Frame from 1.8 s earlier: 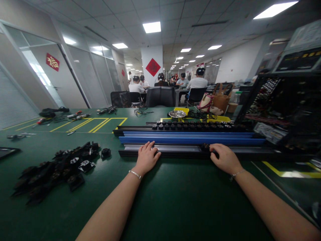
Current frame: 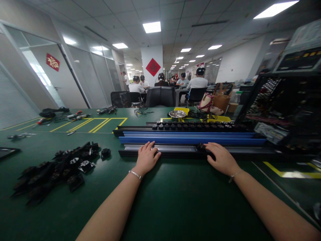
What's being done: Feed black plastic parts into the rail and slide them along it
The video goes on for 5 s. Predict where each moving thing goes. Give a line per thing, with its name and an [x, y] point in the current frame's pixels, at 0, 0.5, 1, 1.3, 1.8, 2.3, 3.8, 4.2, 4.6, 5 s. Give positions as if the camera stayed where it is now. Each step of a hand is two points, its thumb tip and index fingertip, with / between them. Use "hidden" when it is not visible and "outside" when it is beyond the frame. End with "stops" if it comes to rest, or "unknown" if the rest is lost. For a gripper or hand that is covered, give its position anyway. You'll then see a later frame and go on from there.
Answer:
black plastic socket part: [200, 148] [194, 148] [192, 147] [191, 148] [186, 147] [185, 147] [182, 147] [178, 147] [176, 147] [175, 147]
right hand: [208, 155]/[203, 149] [205, 157]/[198, 150] [203, 158]/[196, 150] [202, 158]/[195, 149] [198, 159]/[191, 149] [197, 159]/[190, 149] [194, 158]/[186, 149] [191, 160]/[183, 149] [189, 161]/[181, 149] [191, 160]/[179, 149]

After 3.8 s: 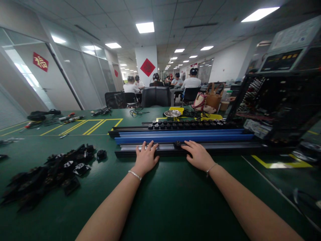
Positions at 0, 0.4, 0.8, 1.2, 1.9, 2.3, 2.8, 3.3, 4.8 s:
black plastic socket part: [177, 145] [174, 145] [172, 145] [170, 145] [169, 146] [166, 146] [165, 146] [163, 146] [153, 145]
left hand: [158, 156]/[158, 145] [158, 157]/[158, 145] [158, 157]/[158, 144] [159, 157]/[157, 142] [165, 161]/[167, 144] [165, 160]/[168, 144] [166, 161]/[169, 145] [165, 159]/[168, 147] [163, 155]/[158, 144]
right hand: [189, 155]/[181, 147] [186, 157]/[178, 147] [184, 158]/[176, 147] [186, 157]/[175, 147] [184, 157]/[172, 147] [182, 157]/[171, 146] [178, 157]/[169, 146] [178, 158]/[171, 147] unknown

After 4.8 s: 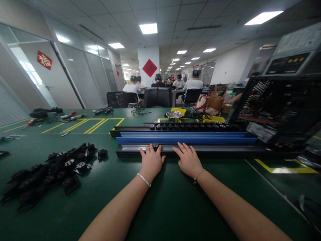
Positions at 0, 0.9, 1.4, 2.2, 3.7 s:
black plastic socket part: [155, 146] [151, 146] [148, 146] [144, 146] [137, 146]
left hand: [165, 156]/[160, 145] [161, 153]/[155, 146] [158, 154]/[153, 147] [155, 154]/[149, 147] [150, 151]/[142, 144]

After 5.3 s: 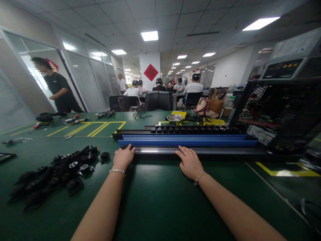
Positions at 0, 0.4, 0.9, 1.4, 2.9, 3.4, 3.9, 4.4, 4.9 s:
black plastic socket part: [128, 149] [126, 149] hidden hidden hidden [108, 156] stops
black plastic socket part: hidden hidden hidden hidden hidden hidden [267, 149] [262, 148] [259, 150]
left hand: [135, 148]/[131, 145] [133, 147]/[130, 145] [129, 147]/[129, 146] [125, 148]/[124, 145] [121, 144]/[116, 138] [154, 152]/[154, 146] stops
right hand: [183, 161]/[176, 152] [183, 161]/[176, 152] [183, 161]/[176, 152] [183, 161]/[176, 152] [183, 162]/[175, 152] [228, 143]/[234, 137] [258, 145]/[273, 146] [259, 147]/[267, 145] [254, 147]/[258, 146]

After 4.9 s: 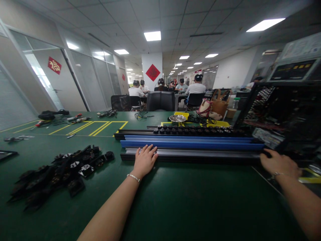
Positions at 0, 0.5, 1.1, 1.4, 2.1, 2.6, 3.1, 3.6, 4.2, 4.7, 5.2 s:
black plastic socket part: [267, 154] [265, 155] [259, 156] [254, 156] [254, 156] [254, 156] [251, 157] [251, 157] [249, 156] [243, 156] [239, 156]
right hand: [261, 152]/[266, 150] [260, 152]/[264, 150] [256, 153]/[257, 150] [251, 153]/[251, 150] [251, 153]/[251, 150] [251, 154]/[251, 150] [248, 155]/[248, 150] [248, 154]/[248, 151] [248, 154]/[246, 150] [241, 155]/[238, 149] [238, 154]/[234, 149]

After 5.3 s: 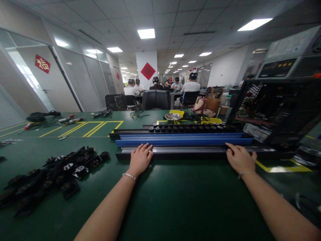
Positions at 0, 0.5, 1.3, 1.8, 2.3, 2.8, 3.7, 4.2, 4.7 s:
black plastic socket part: [231, 150] [228, 150] [223, 149] [219, 149] [214, 149] [210, 149] [204, 148] [202, 149] [196, 149]
right hand: [229, 149]/[226, 144] [228, 149]/[224, 144] [221, 149]/[223, 143] [219, 150]/[220, 150] [218, 151]/[217, 151] [217, 149]/[215, 153] [210, 151]/[208, 153] [207, 151]/[205, 152] [201, 153]/[199, 151]

